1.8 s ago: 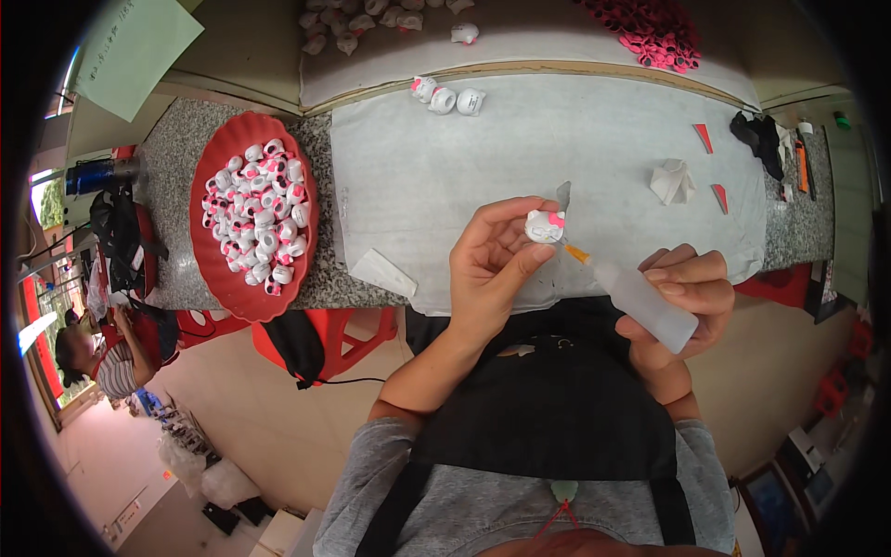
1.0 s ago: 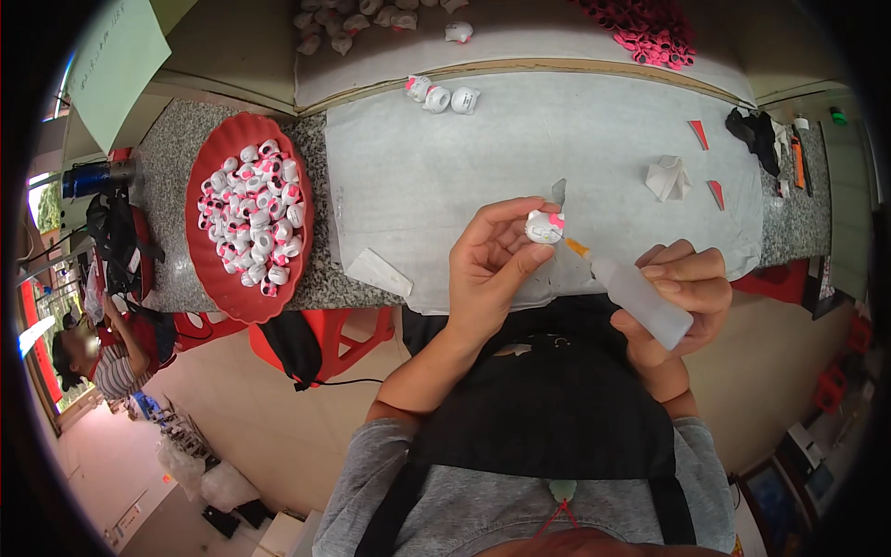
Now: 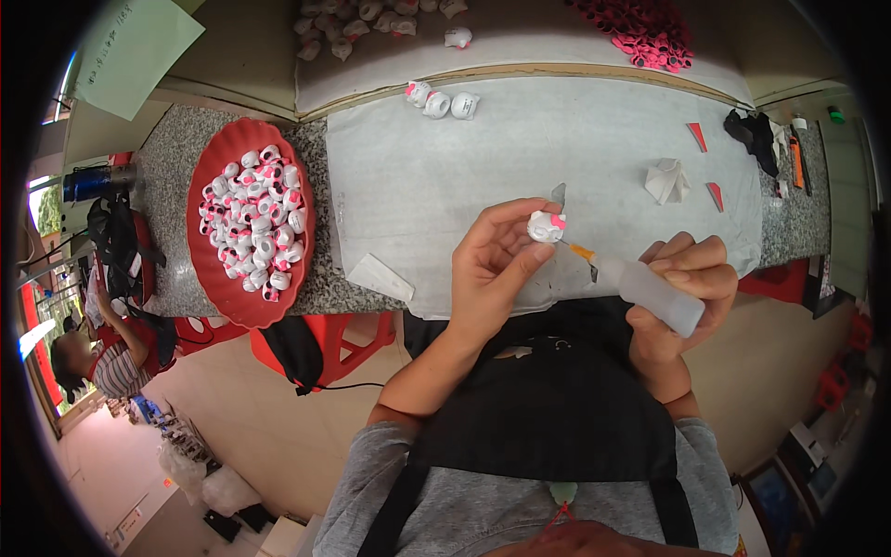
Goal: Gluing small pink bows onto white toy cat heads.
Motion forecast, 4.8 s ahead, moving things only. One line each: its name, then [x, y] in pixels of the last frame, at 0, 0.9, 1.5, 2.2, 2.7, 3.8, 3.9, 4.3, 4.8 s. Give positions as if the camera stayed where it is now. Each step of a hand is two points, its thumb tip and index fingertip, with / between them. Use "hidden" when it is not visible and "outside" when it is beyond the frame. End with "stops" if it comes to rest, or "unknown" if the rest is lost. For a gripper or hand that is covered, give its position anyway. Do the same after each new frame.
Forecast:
translucent glue bottle with orange nozzle: [645, 290] [646, 273] outside [645, 236] [635, 246] [609, 259] stops
white toy cat head: [546, 227] [534, 220] [446, 205] [535, 215] [559, 235] [558, 255] stops
small pink and black toy piece: hidden hidden hidden [577, 238] [565, 248] [562, 266] [561, 264] [559, 269] hidden
left hand: [550, 250]/[539, 202] [539, 245]/[525, 201] [455, 224]/[428, 186] [537, 236]/[523, 195] [552, 257]/[559, 221] [545, 272]/[552, 239] [545, 272]/[550, 236] [546, 275]/[549, 242] [555, 280]/[556, 248]
right hand: [613, 316]/[667, 277] [617, 292]/[674, 258] [592, 8]/outside [590, 244]/[601, 232] [586, 253]/[593, 245] [562, 280]/[568, 241] [563, 272]/[561, 234] [563, 271]/[559, 236] [570, 275]/[567, 238]

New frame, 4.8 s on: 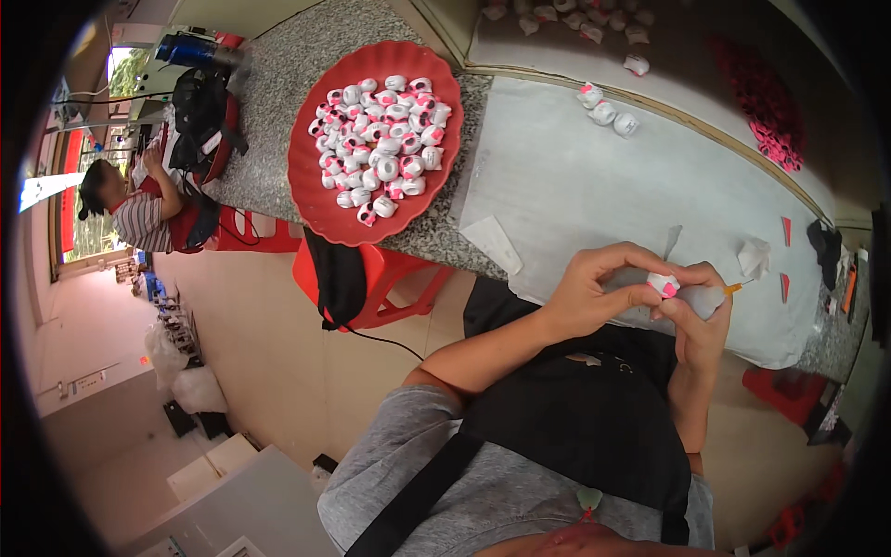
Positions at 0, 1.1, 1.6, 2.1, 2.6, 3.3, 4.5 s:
translucent glue bottle with orange nozzle: [700, 299] [738, 301] [762, 326] [714, 346] [710, 348] [711, 348] [764, 222]
white toy cat head: [625, 124] [658, 154] [670, 250] [659, 252] [660, 256] [661, 258] [590, 193]
left hand: [653, 303]/[664, 275] [651, 162]/[658, 148] [653, 254]/[668, 223] [652, 272]/[658, 228] [653, 275]/[657, 230] [652, 276]/[660, 234] [592, 215]/[584, 174]
right hand: [664, 303]/[671, 271] [732, 314]/[740, 282] [745, 334]/[777, 318] [681, 359]/[734, 347] [667, 357]/[730, 344] [679, 357]/[731, 349] [748, 228]/[767, 210]

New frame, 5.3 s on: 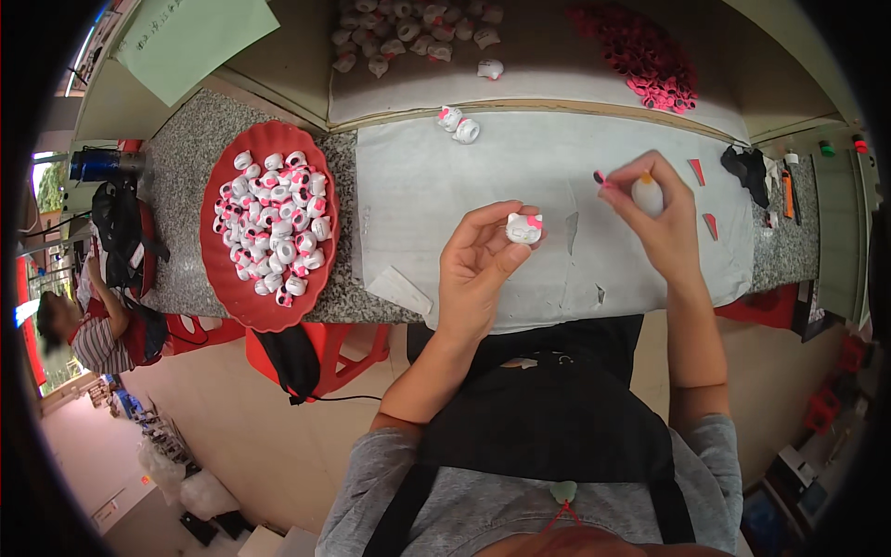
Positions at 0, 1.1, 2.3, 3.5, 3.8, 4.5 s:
translucent glue bottle with orange nozzle: [647, 195] [631, 273] [619, 270] [682, 225] [642, 288] [635, 278]
white toy cat head: [523, 227] [570, 260] [573, 267] [573, 249] [580, 252] [567, 253]
small pink and black toy piece: [601, 178] [570, 273] [572, 278] [575, 260] [581, 264] [566, 264]
crumpled white tissue: [670, 213] [670, 213] [670, 213] [618, 275] [602, 292] [600, 285]
left hand: [524, 248]/[513, 205] [568, 280]/[569, 241] [563, 285]/[567, 253] [566, 267]/[563, 231] [574, 272]/[569, 239] [560, 270]/[562, 231]
right hand: [613, 187]/[614, 176] [588, 276]/[604, 256] [578, 284]/[576, 254] [675, 226]/[679, 207] [621, 279]/[617, 265] [601, 270]/[605, 259]

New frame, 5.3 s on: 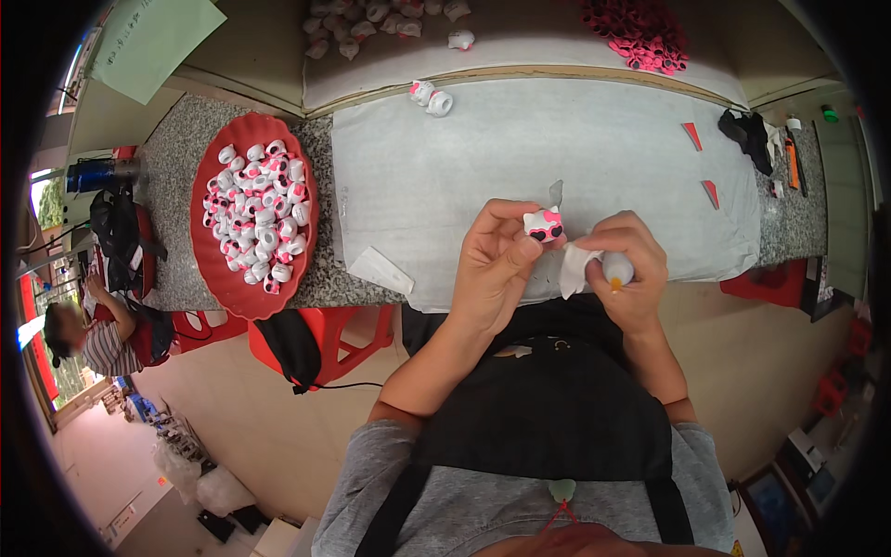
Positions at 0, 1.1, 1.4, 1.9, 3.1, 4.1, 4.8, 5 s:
translucent glue bottle with orange nozzle: [617, 269] [642, 233] [639, 231] [660, 224] [643, 303] [629, 305] [636, 22] [606, 10]
white toy cat head: [422, 92] [418, 93] [434, 98] [524, 180] [547, 228] [550, 230] [462, 197] [469, 196]
crumpled white tissue: [575, 269] hidden hidden [659, 201] stops
left hand: [535, 242]/[534, 208] [426, 98]/[416, 77] [444, 102]/[442, 77] [524, 199]/[519, 165] [550, 253]/[539, 207] [555, 255]/[552, 212] [471, 219]/[449, 177] [477, 216]/[456, 175]
right hand: [599, 260]/[593, 242] [625, 239]/[650, 196] [626, 242]/[647, 206] [654, 245]/[656, 204] [608, 327]/[668, 294] [591, 327]/[648, 294] [627, 34]/[632, 11] [600, 16]/outside

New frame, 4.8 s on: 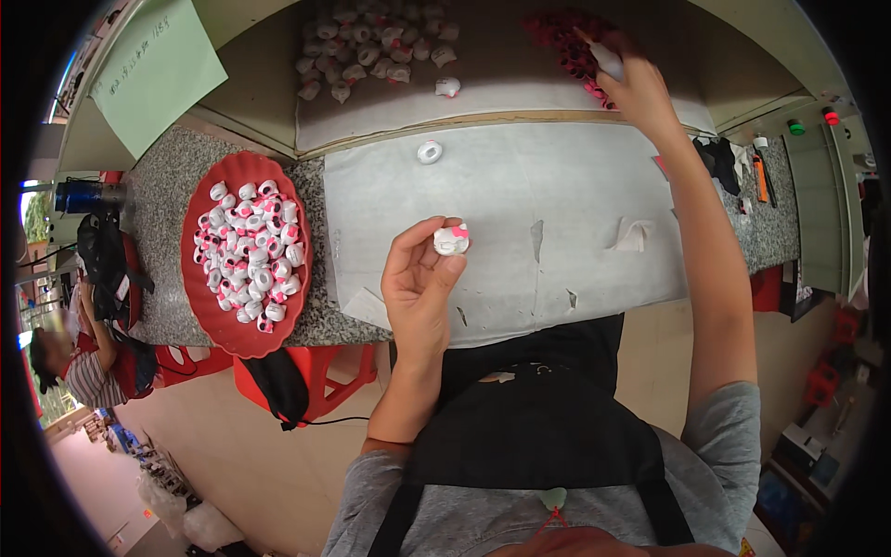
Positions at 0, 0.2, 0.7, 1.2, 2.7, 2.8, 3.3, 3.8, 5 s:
translucent glue bottle with orange nozzle: [607, 61] [580, 51] [616, 214] [600, 265] [579, 268] [578, 268] [575, 263] [578, 267] [611, 264]
white toy cat head: [451, 240] [457, 238] [489, 237] [532, 250] [535, 268] [533, 266] [532, 265] [534, 269] hidden
small pink and black toy piece: hidden hidden [570, 223] [542, 273] [538, 278] [536, 277] [534, 275] [537, 279] hidden
left hand: [460, 260]/[439, 221] [466, 257]/[445, 220] [495, 258]/[478, 215] [527, 268]/[527, 238] [528, 289]/[531, 256] [527, 288]/[528, 254] [525, 284]/[526, 250] [528, 285]/[529, 258] [245, 318]/[220, 301]
right hand: [599, 74]/[604, 50] [573, 57]/[573, 29] [574, 232]/[586, 217] [558, 274]/[562, 267] [540, 290]/[542, 257] [540, 287]/[539, 255] [540, 280]/[537, 254] [540, 287]/[540, 260] [579, 267]/[578, 240]

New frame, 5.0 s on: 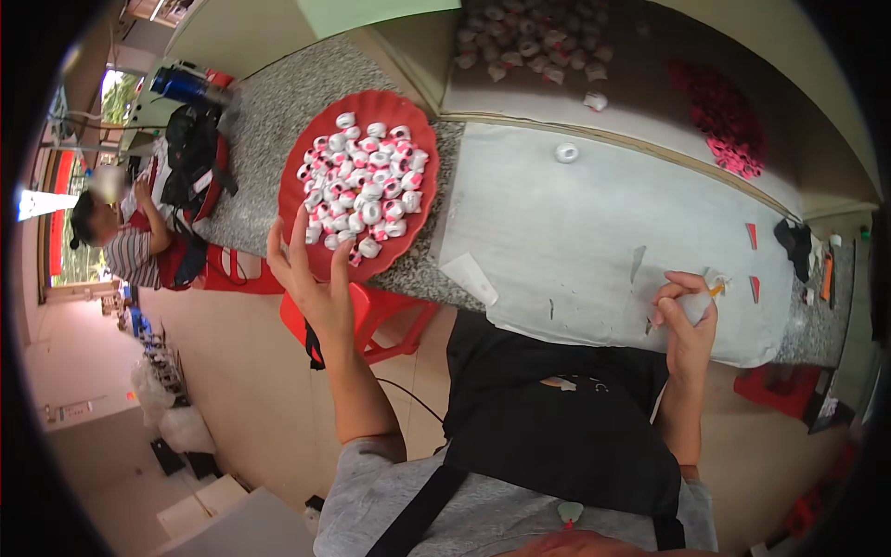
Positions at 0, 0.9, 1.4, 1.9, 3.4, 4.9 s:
translucent glue bottle with orange nozzle: [692, 306] [760, 357] [766, 351] [788, 318] [763, 329] [722, 313]
black cloth: [795, 245] [795, 245] [780, 260] [793, 265] [796, 264] [824, 265]
left hand: [344, 238]/[328, 211] [752, 222]/[760, 227] [782, 255]/[779, 250] [784, 292]/[781, 283] [788, 285]/[787, 279] [563, 157]/[559, 139]
right hand: [665, 300]/[671, 276] [754, 348]/[765, 329] [766, 341]/[775, 324] [782, 296]/[786, 295] [785, 304]/[772, 295] [723, 315]/[744, 279]

